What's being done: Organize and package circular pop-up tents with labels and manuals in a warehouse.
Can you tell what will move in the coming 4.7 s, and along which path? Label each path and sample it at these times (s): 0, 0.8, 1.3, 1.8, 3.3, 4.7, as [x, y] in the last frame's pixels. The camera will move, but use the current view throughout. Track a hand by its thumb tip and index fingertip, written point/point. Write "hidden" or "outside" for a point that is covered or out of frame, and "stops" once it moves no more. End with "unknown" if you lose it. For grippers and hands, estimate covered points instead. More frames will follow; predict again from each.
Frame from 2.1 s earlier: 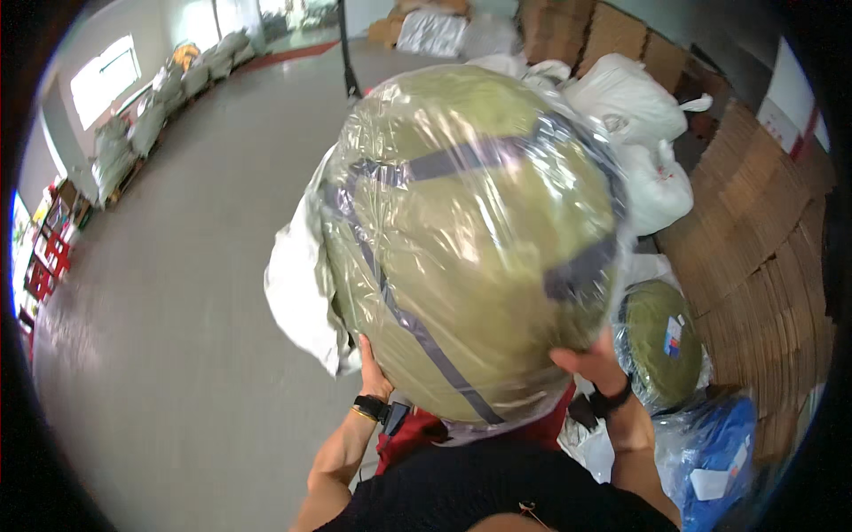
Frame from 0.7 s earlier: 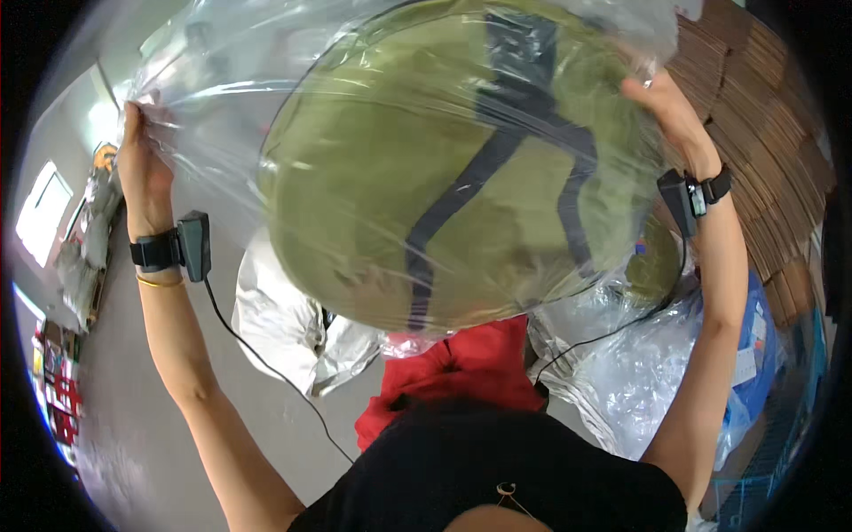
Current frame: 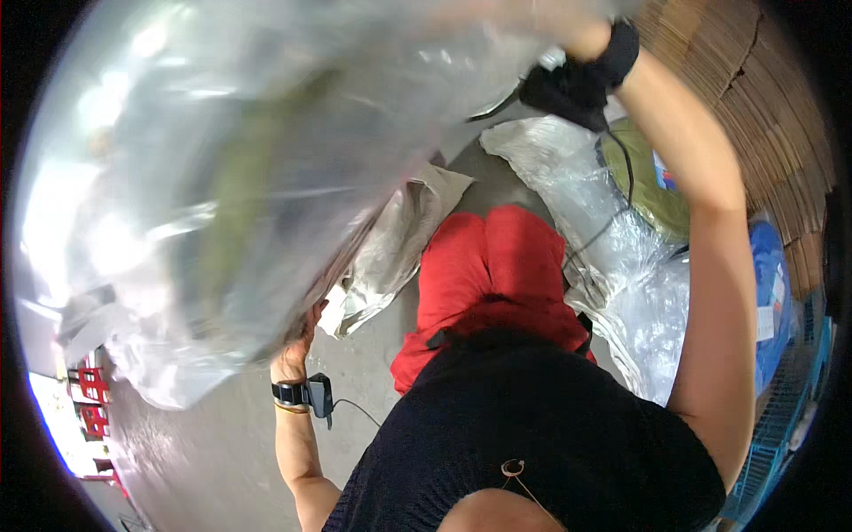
olive green pop-up tent in clear plastic bag: [253, 186] [430, 254] [395, 138] [458, 68] [440, 148] [548, 193]
white sheet of warning stickers: [764, 323] [764, 323] [764, 323] [764, 323] [764, 323] [752, 305]
left hand: [277, 310]/[299, 300] [339, 312]/[356, 318] [299, 254]/[300, 246] [286, 189]/[284, 178] [307, 229]/[309, 226] [393, 172]/[372, 144]
right hand: [408, 16]/outside [502, 161]/[505, 172] [562, 108]/[564, 94] [645, 145]/[633, 136] [620, 163]/[619, 154] [744, 307]/[743, 311]

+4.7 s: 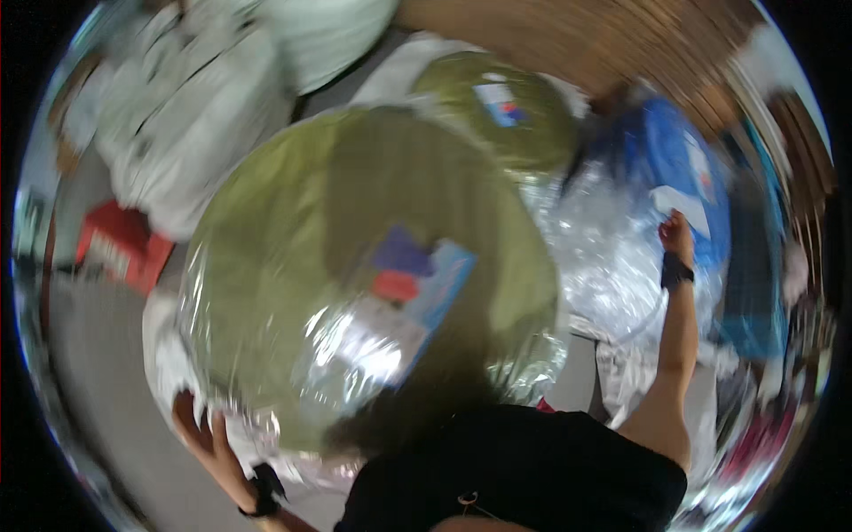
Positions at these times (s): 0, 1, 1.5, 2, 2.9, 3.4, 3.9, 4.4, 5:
olive green pop-up tent in clear plastic bag: [373, 279] [277, 348] [277, 348] [277, 348] [373, 292] [383, 288] [407, 271] [489, 97] [506, 114]
white sheet of warning stickers: [680, 209] [304, 337] [297, 345] [270, 400] [635, 76] [677, 205] [686, 211] stops
small white warning sticker: hidden [366, 354] [365, 364] [339, 287] [295, 320] [292, 310] [337, 248] [488, 40] [497, 81]
left hand: [221, 417]/[186, 398] [344, 403]/[311, 361] [357, 417]/[328, 380] [287, 449]/[281, 438] [256, 427]/[217, 411] [247, 418]/[246, 411] [266, 394]/[252, 389] [357, 187]/[356, 171] [368, 174]/[368, 175]
right hand: [670, 210]/[670, 214] [367, 351]/[346, 313] [360, 385]/[338, 383] [296, 308]/[305, 291] [662, 98]/[667, 73] [692, 212]/[700, 223] [529, 271]/[515, 263] [584, 172]/[574, 168] [572, 142]/[571, 146]

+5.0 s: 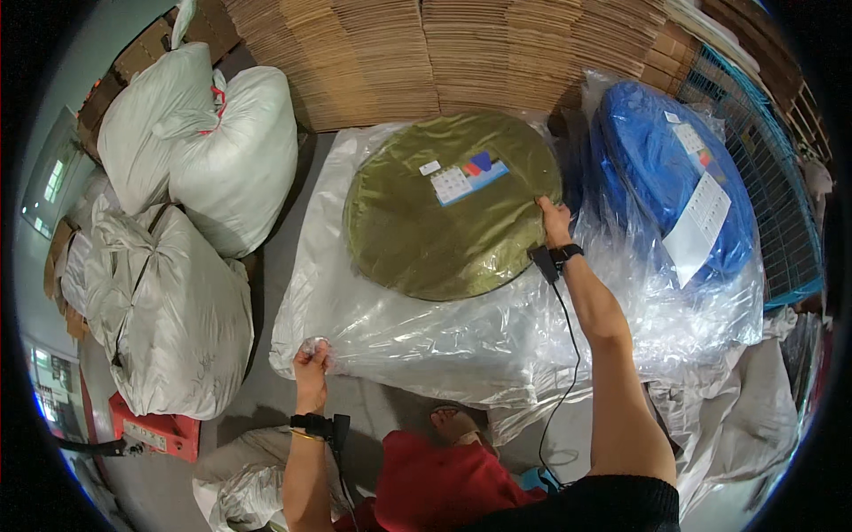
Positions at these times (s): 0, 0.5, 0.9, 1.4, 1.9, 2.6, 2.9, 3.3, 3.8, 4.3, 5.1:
olive green pop-up tent in clear plastic bag: [453, 206] [448, 207] [438, 211] [437, 212] [437, 211] [443, 211] [438, 217] [447, 224] stops
olive green pop-up tent in clear plastic bag: hidden hidden hidden hidden hidden hidden hidden [301, 523] [301, 523] [312, 491] [297, 521]
white woven sack: [253, 481] [253, 481] [253, 481] [253, 481] [253, 481] [253, 481] [253, 481] [273, 519] [295, 522] [298, 489] [284, 518]
left hand: [328, 345]/[328, 347] [338, 363]/[337, 364] [360, 419]/[358, 413] [351, 457]/[347, 450] [350, 475]/[343, 464] [353, 472]/[347, 464] [315, 479]/[310, 471] outside [354, 527]/[353, 523] [381, 516]/[373, 512] outside
right hand: [542, 198]/[544, 200] [529, 240]/[545, 230] [394, 281]/[377, 241] [387, 270]/[366, 249] [409, 271]/[387, 243] [405, 272]/[404, 263] [437, 306]/[431, 263] [547, 359]/[547, 345] [555, 369]/[554, 360] [568, 377]/[569, 372] [524, 339]/[525, 335]

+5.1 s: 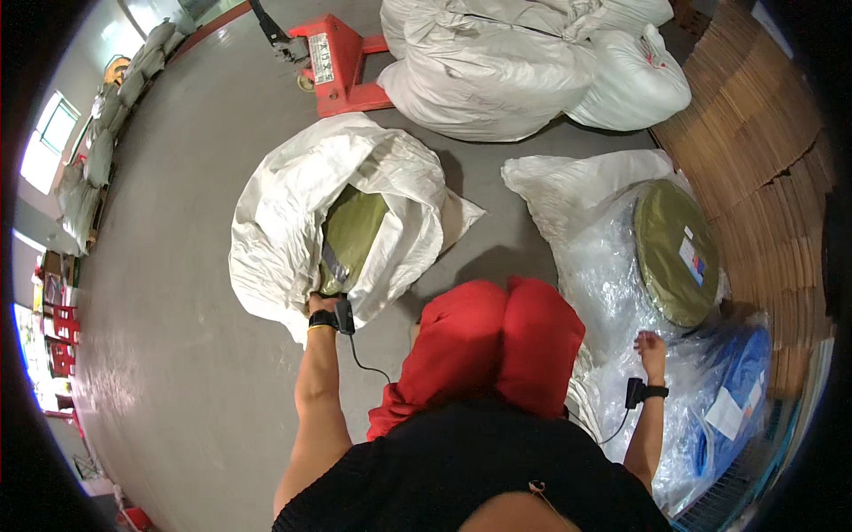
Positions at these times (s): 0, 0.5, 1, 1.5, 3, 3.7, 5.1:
olive green pop-up tent in clear plastic bag: [351, 233] [322, 279] [269, 253] [274, 198] [562, 25] [668, 180] [593, 58]
white woven sack: [339, 219] [300, 265] stops
left hand: [340, 297]/[322, 288] [269, 310]/[289, 296] [232, 328]/[150, 284] [216, 265]/[197, 258] unknown
right hand: [643, 334]/[641, 335] [444, 296]/[413, 241] [384, 185]/[364, 153] [367, 155]/[344, 110] [578, 210]/[547, 189] unknown

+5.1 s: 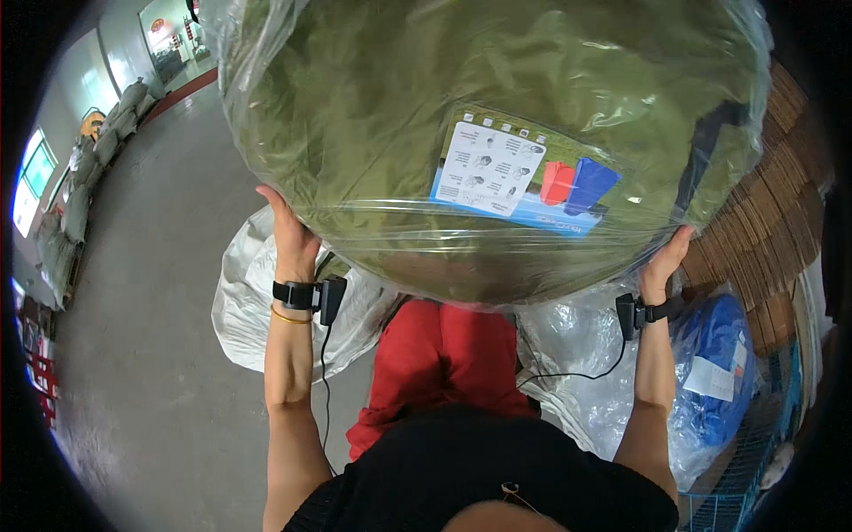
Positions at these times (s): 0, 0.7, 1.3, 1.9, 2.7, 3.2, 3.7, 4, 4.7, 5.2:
olive green pop-up tent in clear plastic bag: [486, 113] [388, 265] [342, 237] [388, 311] [398, 167] [389, 209] [316, 252] [332, 265] [372, 297] [384, 286]
left hand: [260, 185]/[300, 160] [236, 278]/[256, 273] [221, 297]/[235, 288] [315, 370]/[329, 365] [233, 297]/[241, 272] [231, 280]/[243, 270] [228, 301]/[230, 293] [246, 310]/[247, 304] [292, 375]/[315, 369] [333, 348]/[330, 349]
right hand: [692, 227]/[681, 208] [558, 182]/[535, 187] [490, 175]/[470, 185] [470, 240]/[471, 238] [614, 245]/[592, 225] [585, 203]/[561, 199] [423, 161]/[416, 160] [428, 183]/[419, 190] [448, 201]/[439, 199] [456, 226]/[456, 214]

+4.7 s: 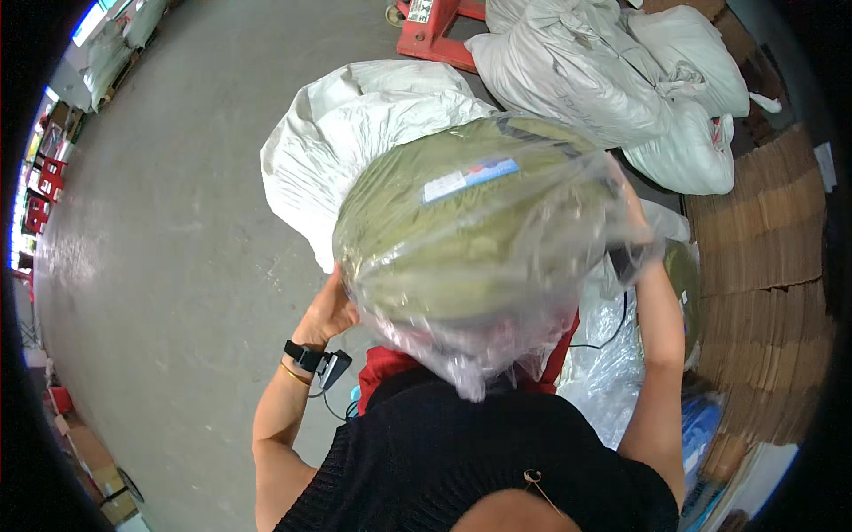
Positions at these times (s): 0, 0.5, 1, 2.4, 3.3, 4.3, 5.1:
olive green pop-up tent in clear plastic bag: [479, 219] [486, 209] [550, 107] [612, 134] [610, 179] [443, 143] [399, 161]
left hand: [335, 261]/[363, 264] [385, 242]/[378, 240] [366, 186]/[326, 155] [363, 158]/[307, 119] [513, 273]/[569, 290] [259, 96]/[260, 73] [116, 212]/[132, 208]
right hand: [609, 170]/[593, 159] [606, 201]/[606, 186] [668, 256]/[666, 248] [638, 279]/[659, 264] outside [624, 199]/[593, 191] [561, 249]/[550, 233]

